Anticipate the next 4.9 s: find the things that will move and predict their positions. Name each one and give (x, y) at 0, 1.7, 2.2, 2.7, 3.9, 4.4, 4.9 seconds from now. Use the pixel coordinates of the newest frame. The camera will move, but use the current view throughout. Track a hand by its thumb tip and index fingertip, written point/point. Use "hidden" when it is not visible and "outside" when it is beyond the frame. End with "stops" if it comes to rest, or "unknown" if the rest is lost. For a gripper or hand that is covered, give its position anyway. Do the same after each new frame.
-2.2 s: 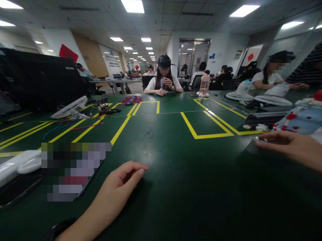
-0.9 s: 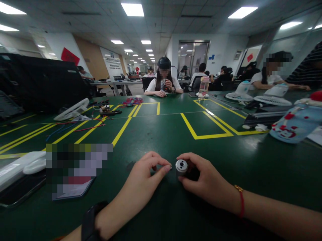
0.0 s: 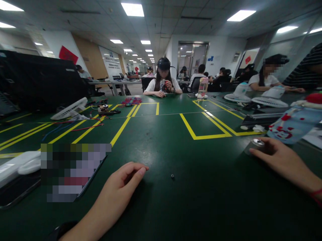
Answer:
small silver cylindrical motor: (254, 147) (253, 148) (191, 166) (176, 170) (254, 145) stops
tiny metal gear: (173, 176) hidden (194, 158) (175, 166) (174, 176) (174, 176) hidden
left hand: (146, 169)/(150, 169) (148, 171)/(150, 176) (148, 170)/(150, 175) (169, 168)/(175, 165) (148, 172)/(153, 173) (148, 172)/(151, 175) (151, 171)/(154, 177)
right hand: (252, 148)/(257, 139) (261, 140)/(264, 139) (198, 170)/(193, 152) (177, 185)/(174, 165) (249, 146)/(256, 139) (178, 182)/(174, 172) (261, 138)/(263, 138)

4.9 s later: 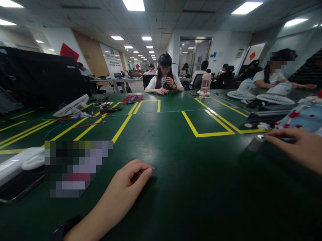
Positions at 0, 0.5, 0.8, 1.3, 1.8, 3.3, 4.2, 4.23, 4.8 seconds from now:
small silver cylindrical motor: (257, 143) (257, 143) (257, 143) (249, 142) (179, 166) (258, 143) (255, 143) stops
tiny metal gear: hidden hidden hidden hidden (179, 162) (175, 173) hidden hidden hidden
right hand: (266, 135)/(268, 136) (266, 135)/(268, 135) (265, 137)/(265, 135) (253, 142)/(253, 135) (181, 176)/(176, 158) (253, 145)/(260, 132) (264, 135)/(264, 135) (264, 134)/(265, 134) (260, 135)/(262, 135)

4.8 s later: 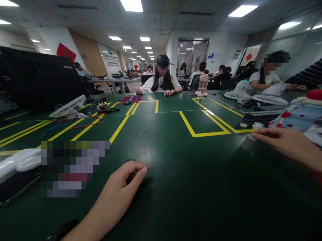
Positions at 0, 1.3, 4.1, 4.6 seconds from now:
small silver cylindrical motor: (250, 143) (176, 166) (251, 143) (245, 141)
left hand: (147, 168)/(150, 172) (170, 160)/(174, 159) (146, 169)/(149, 175) (147, 169)/(150, 174)
right hand: (254, 134)/(256, 134) (178, 178)/(176, 153) (256, 135)/(258, 131) (248, 138)/(248, 133)

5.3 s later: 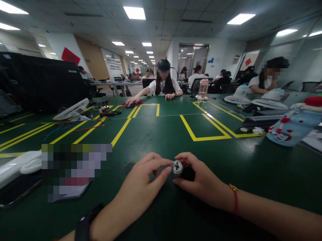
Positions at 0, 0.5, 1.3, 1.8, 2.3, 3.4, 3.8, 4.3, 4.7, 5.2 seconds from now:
small silver cylindrical motor: (177, 170) (185, 170) (249, 146) (249, 146) (249, 146) (249, 146) (239, 145) (174, 169) (175, 170) (185, 164)
tiny metal gear: (177, 165) (173, 170) (174, 178) hidden hidden hidden hidden (175, 164) (174, 156) (173, 173)
left hand: (169, 168)/(176, 166) (171, 170)/(175, 172) (149, 171)/(154, 172) (148, 172)/(152, 177) (150, 172)/(154, 178) (150, 172)/(152, 180) (151, 173)/(153, 181) (151, 170)/(155, 172) (170, 157)/(174, 158) (169, 170)/(173, 165)
right hand: (178, 183)/(175, 161) (186, 180)/(184, 165) (244, 147)/(247, 138) (171, 178)/(170, 177) (254, 134)/(255, 136) (253, 137)/(249, 138) (244, 142)/(236, 135) (176, 184)/(169, 153) (177, 181)/(173, 154) (186, 173)/(180, 154)

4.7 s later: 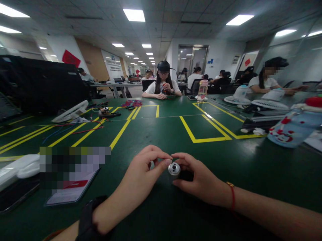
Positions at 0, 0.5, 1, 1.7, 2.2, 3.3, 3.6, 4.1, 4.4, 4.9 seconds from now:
small silver cylindrical motor: (174, 173) (184, 167) (249, 145) (249, 146) (249, 146) (248, 145) (246, 145) (176, 173) (176, 174) (178, 174)
tiny metal gear: (173, 159) (172, 176) (172, 176) hidden hidden hidden hidden (175, 170) (175, 168) (171, 174)
left hand: (169, 160)/(173, 162) (168, 173)/(172, 168) (147, 172)/(151, 174) (146, 174)/(151, 177) (147, 176)/(150, 177) (147, 176)/(150, 179) (147, 176)/(151, 180) (148, 176)/(152, 178) (171, 167)/(178, 167) (168, 174)/(172, 176)
right hand: (177, 185)/(172, 157) (185, 177)/(179, 157) (242, 146)/(251, 133) (227, 140)/(225, 137) (255, 136)/(257, 138) (255, 141)/(249, 135) (250, 144)/(249, 137) (177, 185)/(171, 164) (177, 188)/(171, 167) (181, 185)/(176, 168)

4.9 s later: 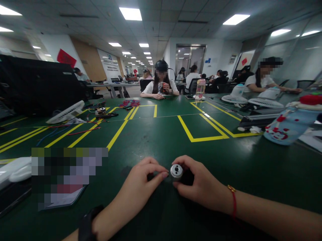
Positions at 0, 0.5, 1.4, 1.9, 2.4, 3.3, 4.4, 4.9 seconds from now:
small silver cylindrical motor: (176, 173) (214, 148) (245, 145) (245, 145) (243, 146) (172, 174) (244, 146) (243, 147)
left hand: (166, 173)/(170, 176) (154, 173)/(159, 171) (148, 170)/(151, 176) (149, 172)/(152, 178) (149, 173)/(152, 179) (170, 170)/(177, 170) (150, 172)/(154, 171) (149, 174)/(154, 176)
right hand: (178, 185)/(174, 168) (213, 155)/(212, 138) (205, 149)/(201, 146) (246, 137)/(249, 137) (249, 141)/(246, 133) (173, 188)/(169, 166) (240, 147)/(245, 134) (184, 167)/(180, 166)

